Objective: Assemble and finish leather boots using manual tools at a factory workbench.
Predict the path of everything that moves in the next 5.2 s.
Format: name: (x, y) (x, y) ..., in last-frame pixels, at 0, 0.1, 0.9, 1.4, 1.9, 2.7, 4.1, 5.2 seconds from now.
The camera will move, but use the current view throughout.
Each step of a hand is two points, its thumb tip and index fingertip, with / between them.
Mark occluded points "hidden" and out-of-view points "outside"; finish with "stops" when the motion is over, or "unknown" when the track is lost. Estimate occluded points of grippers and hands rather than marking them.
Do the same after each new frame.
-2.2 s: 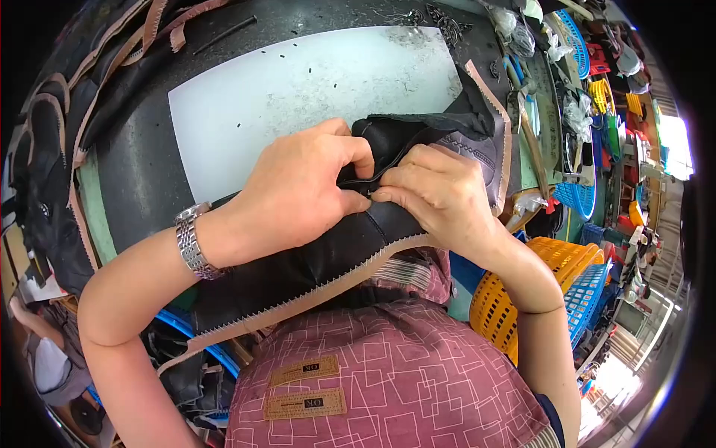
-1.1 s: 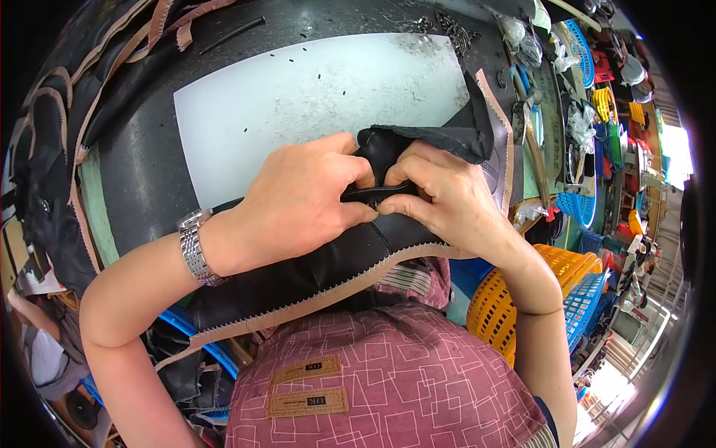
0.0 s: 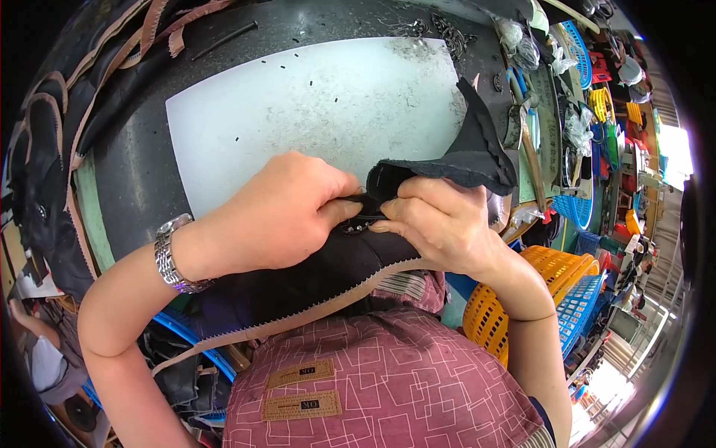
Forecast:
black leather boot upper with tan trim: (356, 249) (357, 250) (373, 236) (358, 166) (324, 168) (322, 162) (306, 151) (290, 147)
cobbler's hammer: (529, 157) (529, 157) (529, 157) (523, 115) (451, 252) (443, 263) (415, 245) (376, 212)
left hand: (352, 210)/(345, 211) (354, 216)/(344, 210) (350, 229)/(343, 228) (311, 204)/(319, 182) (301, 241)/(332, 215) (308, 237)/(335, 206) (297, 240)/(307, 218) (286, 240)/(296, 225)
right hand: (385, 232)/(392, 214) (385, 230)/(393, 212) (411, 237)/(408, 224) (521, 136)/(527, 111) (441, 260)/(428, 225) (436, 254)/(428, 230) (415, 248)/(402, 219) (357, 224)/(353, 193)

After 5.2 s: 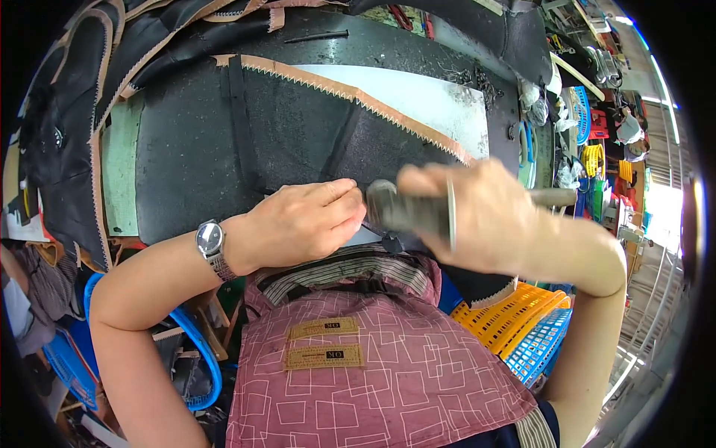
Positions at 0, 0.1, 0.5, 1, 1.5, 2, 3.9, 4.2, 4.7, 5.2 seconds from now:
black leather boot upper with tan trim: (341, 148) (355, 147) (362, 153) outside (68, 128) (59, 129) stops
black leather boot upper with tan trim: hidden hidden hidden hidden (196, 17) (230, 6) (351, 188) (354, 198) (354, 193) (385, 207)
cobbler's hammer: (420, 213) (428, 243) (465, 224) (537, 201) (526, 186) (547, 199) (445, 200) (437, 190) (474, 230) (471, 220)
metal hole punch: (317, 37) (317, 37) (317, 37) (317, 37) (317, 37) (317, 37) (317, 37) (317, 37) (317, 37) (361, 3)
left hand: (340, 223)/(353, 212) (345, 224)/(359, 209) (348, 212)/(356, 209) (90, 43)/(93, 32) unknown
right hand: (415, 217)/(417, 193) (432, 240)/(434, 223) (446, 228)/(449, 218) (532, 211)/(542, 196) (523, 197)/(531, 180) (543, 206)/(548, 199) (445, 193)/(450, 184) (441, 185)/(441, 172) (468, 246)/(478, 219) (473, 232)/(476, 215)

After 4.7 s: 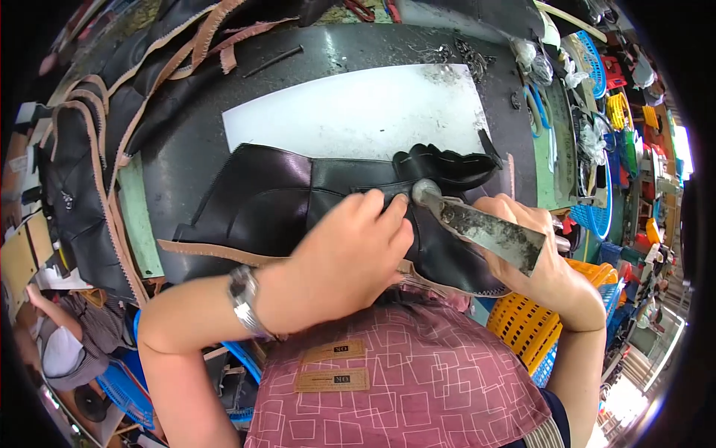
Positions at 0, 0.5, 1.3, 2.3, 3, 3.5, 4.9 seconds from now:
cobbler's hammer: (475, 224) (475, 212) (483, 195) (529, 296) (462, 229) (487, 262) (558, 177)
metal hole punch: (273, 62) (286, 16) (367, 165) (383, 198) (322, 167) (354, 197) (315, 57)
left hand: (386, 275)/(399, 227) (290, 35)/(284, 34) (382, 179)/(373, 173) (379, 201)/(371, 192) (339, 169)/(336, 171) (356, 200)/(353, 189) (307, 54)/(304, 57)
right hand: (473, 242)/(477, 212) (477, 225)/(474, 207) (476, 220)/(470, 202) (478, 251)/(490, 253) (458, 245)/(462, 225) (471, 255)/(474, 241) (537, 151)/(544, 136)

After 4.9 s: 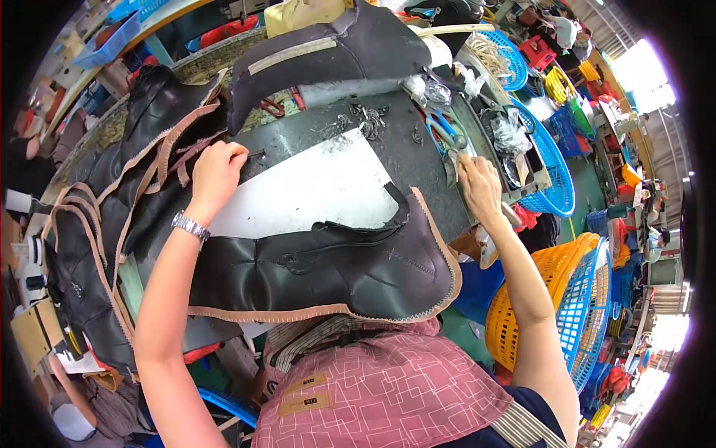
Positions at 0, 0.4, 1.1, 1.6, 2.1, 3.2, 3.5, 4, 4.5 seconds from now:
metal hole punch: (251, 156) hidden hidden (239, 180) stops
small metal ornament: (417, 134) (415, 138) (354, 231) (355, 239) (362, 251) (348, 267) (352, 273) (354, 305) hidden
left hand: (243, 155)/(243, 158) (238, 178)/(238, 167) (343, 226)/(343, 218) (343, 240)/(344, 223) (350, 267)/(345, 239) (333, 263)/(332, 253) (323, 261)/(341, 249) (332, 312)/(339, 299) (299, 269)/(292, 224)
right hand: (461, 169)/(463, 153) (422, 139)/(417, 128) (363, 247)/(363, 225) (363, 240)/(350, 247) (356, 240)/(352, 256) (361, 268)/(352, 253) (357, 280)/(357, 263) (362, 319)/(359, 294) (366, 313)/(351, 299)

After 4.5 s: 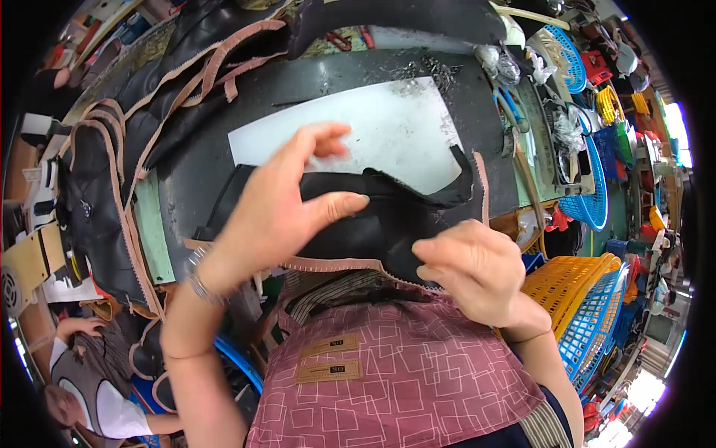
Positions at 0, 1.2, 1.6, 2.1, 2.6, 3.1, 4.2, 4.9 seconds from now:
black leather boot upper with tan trim: (352, 230) (366, 235) (362, 236) (381, 215) (389, 216) (391, 219) (391, 212) (368, 230)
small metal ornament: hidden (397, 228) (392, 226) (400, 230) (397, 232) (397, 231) (393, 225) (374, 200)
left hand: (354, 204)/(355, 154) (372, 227)/(374, 216) (372, 225)/(360, 219) (374, 243)/(360, 218) (379, 244)/(363, 226) (384, 247)/(372, 224) (385, 238)/(379, 222) (366, 210)/(361, 209)
right hand: (419, 268)/(413, 247) (414, 228)/(415, 211) (407, 229)/(413, 214) (396, 238)/(412, 196) (407, 229)/(418, 220) (412, 226)/(420, 217) (411, 221)/(412, 209) (388, 198)/(384, 189)

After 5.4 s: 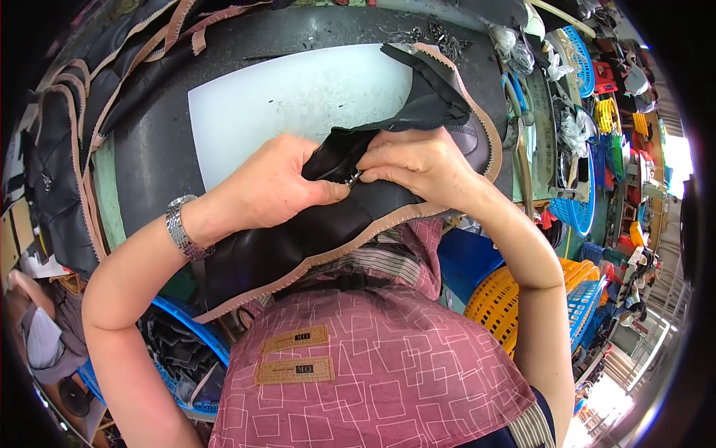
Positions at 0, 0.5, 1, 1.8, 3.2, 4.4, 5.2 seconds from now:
black leather boot upper with tan trim: (347, 213) (349, 212) (335, 195) (342, 203) (348, 255) (424, 106) (300, 156)
cobbler's hammer: (524, 166) (524, 166) (524, 166) (524, 166) (524, 166) (528, 203) (420, 211)
small metal ornament: (352, 179) (347, 184) (336, 171) hidden (354, 262) hidden hidden
left hand: (340, 196)/(340, 189) (338, 197)/(330, 190) (314, 190)/(316, 160) (328, 194)/(326, 176) (352, 243)/(346, 245) (302, 180)/(297, 172) (297, 221)/(321, 193)
right hand: (369, 179)/(365, 165) (371, 178)/(362, 147) (363, 171)/(368, 145) (375, 181)/(384, 169) (390, 256)/(403, 243) (528, 151)/(527, 125) (410, 221)/(394, 189)

